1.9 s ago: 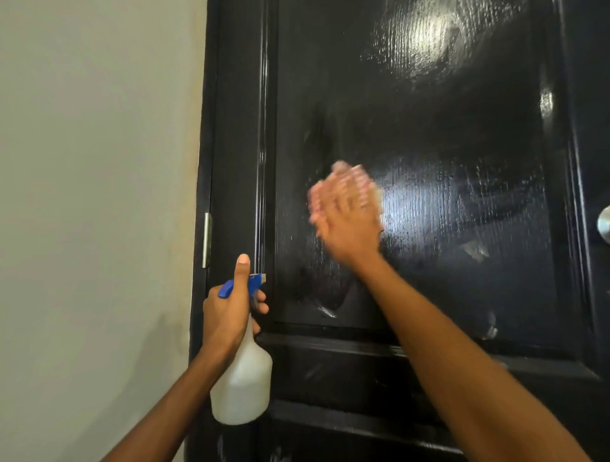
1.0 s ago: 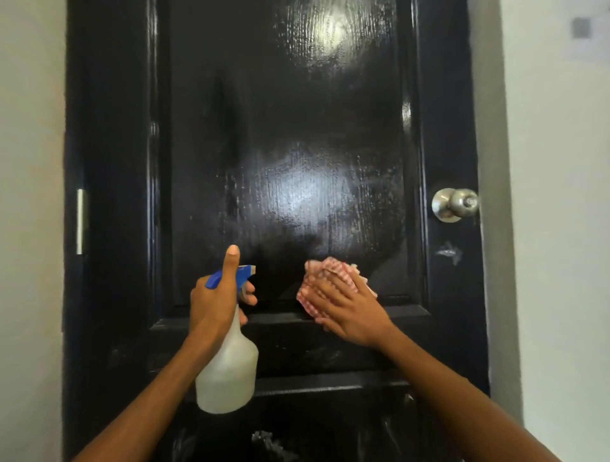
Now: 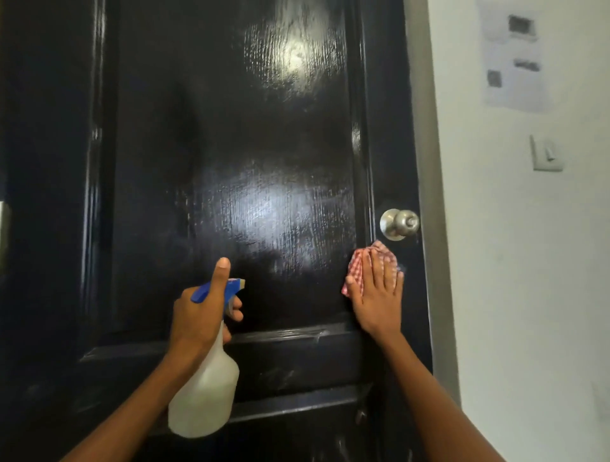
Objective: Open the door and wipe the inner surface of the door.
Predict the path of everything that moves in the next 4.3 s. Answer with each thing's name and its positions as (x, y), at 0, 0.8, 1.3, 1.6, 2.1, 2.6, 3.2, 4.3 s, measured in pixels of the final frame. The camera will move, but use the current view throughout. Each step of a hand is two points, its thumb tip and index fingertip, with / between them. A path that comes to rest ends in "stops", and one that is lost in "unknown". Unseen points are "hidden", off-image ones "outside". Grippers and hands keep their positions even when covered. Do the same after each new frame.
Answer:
white spray bottle with blue trigger: (210, 377) (316, 350) (310, 373) (304, 423) outside outside outside outside
red and white checkered cloth: (372, 270) (408, 249) (377, 256) (402, 365) (365, 359) (236, 380) (314, 349) (220, 351)
left hand: (223, 264)/(242, 300) (327, 254)/(339, 290) (318, 275)/(329, 311) (310, 319)/(319, 350) (252, 350)/(262, 390) (175, 378)/(192, 417) (118, 401)/(142, 437) (7, 431)/(45, 461)
right hand: (352, 280)/(366, 254) (399, 246)/(419, 232) (364, 269)/(372, 243) (384, 371)/(409, 350) (347, 362)/(368, 341) (225, 414)/(212, 382) (289, 352)/(312, 329) (193, 363)/(207, 325)

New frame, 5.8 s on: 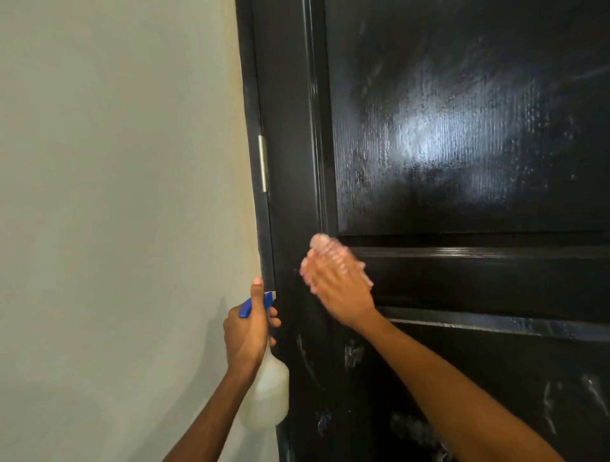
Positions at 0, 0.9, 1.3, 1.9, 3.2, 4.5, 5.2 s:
white spray bottle with blue trigger: (268, 376) (254, 394) (276, 385) outside outside outside outside
red and white checkered cloth: (329, 262) (304, 292) (327, 249) (341, 365) (298, 346) outside outside
left hand: (254, 282)/(274, 307) (244, 299)/(263, 325) (263, 299)/(281, 319) (259, 387)/(272, 418) outside outside outside
right hand: (320, 289)/(310, 263) (309, 315)/(285, 301) (307, 268)/(307, 236) (345, 390)/(323, 370) (297, 368)/(280, 344) outside outside

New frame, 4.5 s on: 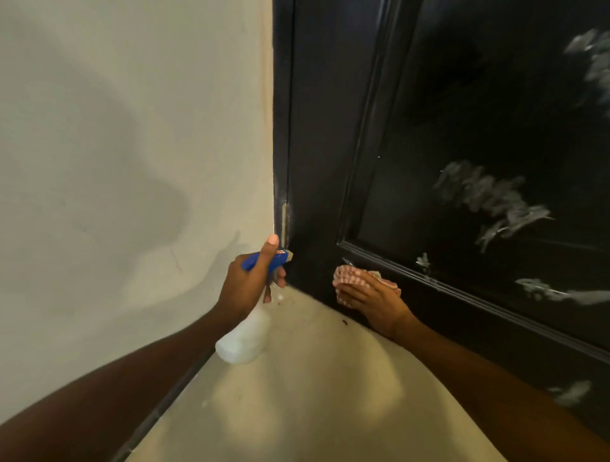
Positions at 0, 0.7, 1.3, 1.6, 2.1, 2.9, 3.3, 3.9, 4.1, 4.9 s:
white spray bottle with blue trigger: (251, 322) (243, 330) (248, 355) (294, 356) (313, 377) (281, 361) (264, 376) (292, 362) (273, 363) (312, 244)
red and white checkered cloth: (358, 283) (314, 241) (360, 291) (432, 299) (479, 324) (388, 251) (382, 249) (426, 268) (367, 237) (417, 20)
left hand: (271, 240)/(287, 274) (241, 247)/(263, 268) (256, 267)/(276, 296) (319, 272)/(331, 292) (346, 281)/(346, 311) (313, 270)/(315, 299) (300, 282)/(300, 314) (327, 272)/(329, 304) (303, 266)/(310, 296) (308, 112)/(330, 156)
right hand: (361, 303)/(336, 283) (304, 260)/(290, 233) (365, 325)/(343, 305) (451, 336)/(412, 312) (486, 357)/(443, 330) (383, 274)/(359, 246) (380, 273)/(356, 248) (422, 295)/(394, 270) (363, 264)/(341, 237) (392, 73)/(377, 13)

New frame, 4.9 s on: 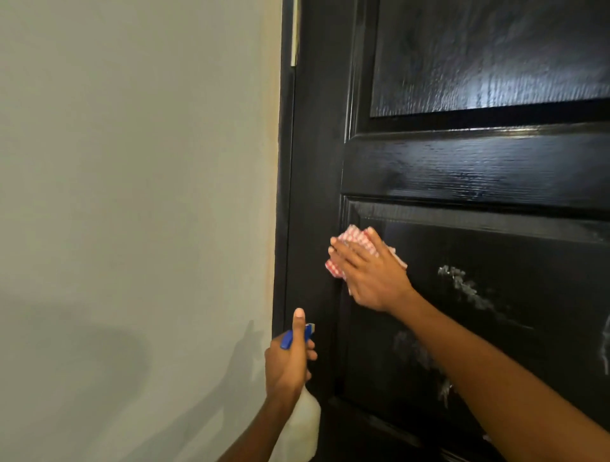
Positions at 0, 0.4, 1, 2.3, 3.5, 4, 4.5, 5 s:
white spray bottle with blue trigger: (301, 408) (308, 388) (325, 305) (408, 327) outside outside outside (529, 441)
red and white checkered cloth: (357, 251) (356, 312) (399, 221) (554, 234) outside outside outside outside
left hand: (296, 313)/(312, 334) (294, 290)/(313, 306) (323, 207)/(339, 241) (423, 220)/(428, 261) outside outside outside (534, 312)/(545, 366)
right hand: (348, 278)/(335, 247) (354, 343)/(338, 319) (388, 245)/(382, 218) (521, 255)/(525, 218) outside outside outside outside

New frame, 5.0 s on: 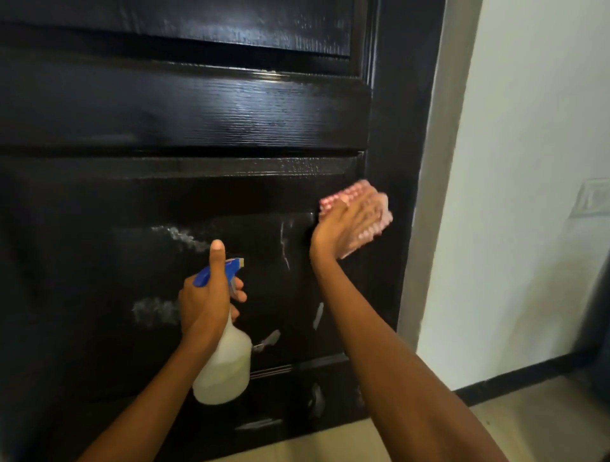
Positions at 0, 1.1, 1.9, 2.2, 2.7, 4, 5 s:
white spray bottle with blue trigger: (226, 349) (81, 415) (6, 452) outside outside (179, 411) (235, 413)
red and white checkered cloth: (356, 214) (206, 264) (155, 292) (154, 358) (119, 286) (324, 274) (327, 335)
left hand: (215, 244)/(240, 283) (77, 292)/(109, 328) (5, 312)/(49, 341) outside/(24, 364) outside/(50, 337) (194, 306)/(206, 338) (253, 313)/(265, 339)
right hand: (347, 204)/(373, 197) (190, 298)/(174, 268) (159, 326)/(127, 304) (180, 374)/(142, 371) (117, 327)/(88, 300) (307, 289)/(321, 260) (317, 336)/(343, 328)

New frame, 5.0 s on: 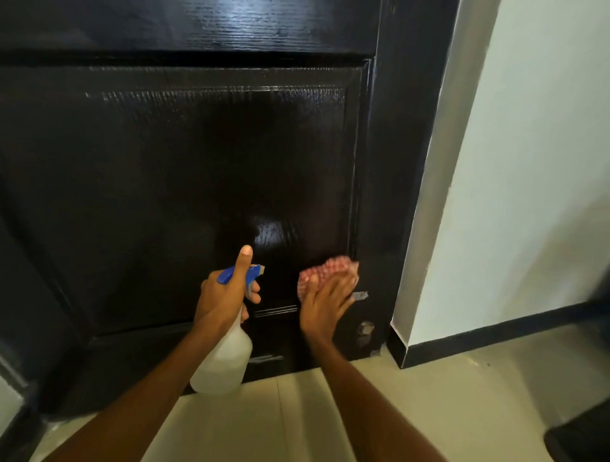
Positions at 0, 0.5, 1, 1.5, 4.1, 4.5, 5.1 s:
white spray bottle with blue trigger: (227, 347) (228, 356) (172, 398) (151, 407) (219, 420) (197, 429) outside
red and white checkered cloth: (328, 278) (332, 247) (274, 315) (275, 324) (303, 350) (267, 357) (212, 369)
left hand: (243, 251)/(259, 278) (240, 263)/(251, 298) (179, 293)/(200, 330) (166, 299)/(186, 332) (230, 331)/(242, 355) (206, 341)/(220, 362) (112, 397)/(134, 426)
right hand: (316, 278)/(345, 272) (310, 247)/(345, 236) (244, 327)/(271, 316) (265, 347)/(267, 316) (301, 334)/(317, 335) unknown

